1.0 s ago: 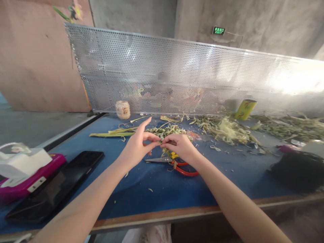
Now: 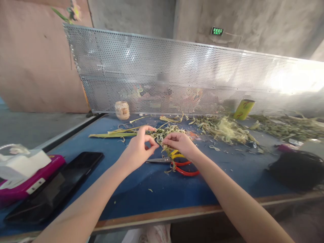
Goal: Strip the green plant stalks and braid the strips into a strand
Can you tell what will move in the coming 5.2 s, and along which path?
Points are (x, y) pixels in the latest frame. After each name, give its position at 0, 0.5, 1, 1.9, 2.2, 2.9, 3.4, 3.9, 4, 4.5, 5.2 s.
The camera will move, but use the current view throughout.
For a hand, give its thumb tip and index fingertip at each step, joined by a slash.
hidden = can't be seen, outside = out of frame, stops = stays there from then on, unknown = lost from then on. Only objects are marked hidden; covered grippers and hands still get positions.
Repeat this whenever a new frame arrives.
left hand: (157, 146)/(155, 132) (153, 144)/(153, 132) (158, 150)/(160, 137) (161, 145)/(154, 135) (159, 142)/(153, 129) (159, 144)/(154, 118) (158, 147)/(151, 117) (158, 146)/(156, 123) (158, 146)/(159, 127) (160, 149)/(164, 128) (162, 146)/(157, 123)
right hand: (162, 141)/(164, 143) (160, 148)/(161, 149) (163, 140)/(165, 142) (162, 149)/(161, 152) (161, 147)/(160, 149) (161, 146)/(162, 147) (161, 146)/(164, 147) (163, 143)/(162, 144) (163, 143)/(162, 143) (163, 143)/(163, 143) (164, 143)/(167, 144)

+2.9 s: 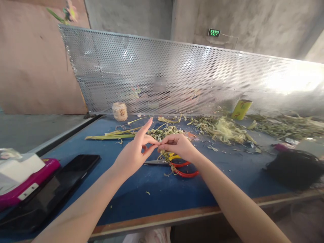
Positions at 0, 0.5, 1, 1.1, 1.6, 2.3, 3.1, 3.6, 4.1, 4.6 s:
braided strand of green plant strips: (167, 157) (167, 156) (165, 156) (163, 156) (165, 158) (171, 158) (174, 160) (174, 162) (175, 162) (165, 164)
left hand: (156, 146)/(151, 120) (155, 149)/(148, 118) (155, 147)/(153, 125) (155, 148)/(156, 129) (157, 151)/(160, 129) (159, 148)/(154, 125) (159, 146)/(145, 124) (161, 148)/(150, 129) (159, 145)/(149, 128) (159, 153)/(157, 125)
right hand: (158, 147)/(159, 149) (158, 147)/(161, 149) (160, 144)/(160, 145) (160, 144)/(160, 144) (160, 145)/(161, 145) (162, 145)/(164, 145) (163, 146)/(161, 150) (163, 148)/(161, 152) (164, 146)/(161, 150) (170, 160)/(158, 166)

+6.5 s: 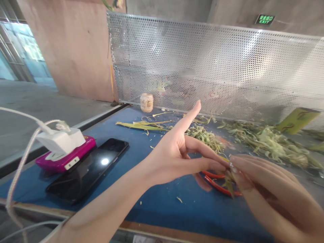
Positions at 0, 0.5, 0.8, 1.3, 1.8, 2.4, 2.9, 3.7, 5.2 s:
braided strand of green plant strips: (229, 180) (226, 176) (224, 174) (223, 174) (214, 170) (200, 157) (196, 162) (203, 166) (202, 170)
left hand: (223, 167)/(196, 107) (225, 162)/(194, 103) (223, 156)/(194, 106) (219, 160)/(190, 106) (204, 144)/(188, 124) (202, 147)/(196, 137) (198, 144)/(189, 132) (201, 148)/(196, 134) (205, 150)/(192, 139)

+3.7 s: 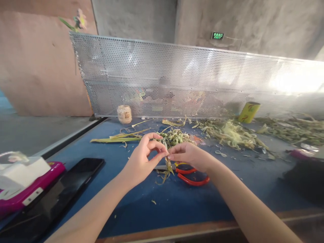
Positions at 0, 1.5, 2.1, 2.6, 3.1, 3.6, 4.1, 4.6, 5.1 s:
braided strand of green plant strips: (168, 167) (166, 171) (165, 167) (166, 170) (168, 169) (168, 170) (165, 165) (162, 163) (163, 158)
left hand: (165, 152)/(161, 141) (168, 154)/(156, 146) (166, 152)/(158, 124) (166, 157)/(159, 123) (164, 159)/(164, 124) (164, 161)/(173, 133) (168, 157)/(159, 132) (165, 155)/(160, 133) (165, 151)/(149, 124)
right hand: (166, 159)/(169, 161) (165, 163)/(170, 164) (167, 161)/(169, 162) (168, 161)/(170, 163) (170, 160)/(170, 162) (169, 158)/(170, 160) (169, 155)/(170, 156) (167, 152)/(169, 153) (168, 150)/(169, 153)

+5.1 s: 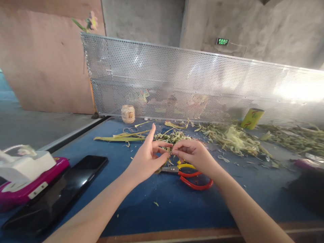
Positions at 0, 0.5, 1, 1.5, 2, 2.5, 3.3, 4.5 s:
braided strand of green plant strips: (168, 159) (169, 165) (170, 164) (169, 168) (171, 171) (170, 164) stops
left hand: (169, 152)/(154, 125) (169, 154)/(162, 120) (169, 154)/(156, 122) (167, 156)/(165, 125) (168, 159)/(169, 129) (168, 152)/(155, 120) (169, 154)/(156, 120) (168, 154)/(161, 123)

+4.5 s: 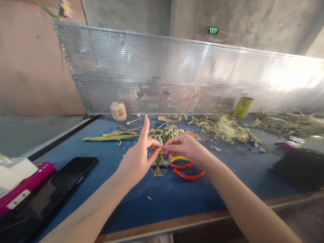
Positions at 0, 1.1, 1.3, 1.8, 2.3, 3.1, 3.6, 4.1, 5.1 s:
braided strand of green plant strips: (159, 161) (161, 161) (160, 162) (161, 162) (163, 163) (170, 158) (171, 163) (171, 164) (155, 169)
left hand: (158, 149)/(147, 117) (160, 151)/(159, 126) (159, 152)/(156, 124) (158, 153)/(148, 119) (162, 148)/(149, 128) (161, 145)/(150, 129) (160, 149)/(146, 135) (158, 151)/(145, 136) (152, 151)/(147, 133)
right hand: (162, 148)/(163, 152) (163, 149)/(164, 150) (164, 150)/(164, 150) (164, 150)/(165, 149) (165, 149)/(165, 149) (166, 144)/(163, 147) (165, 148)/(160, 151) (162, 151)/(160, 155) (159, 154)/(161, 155)

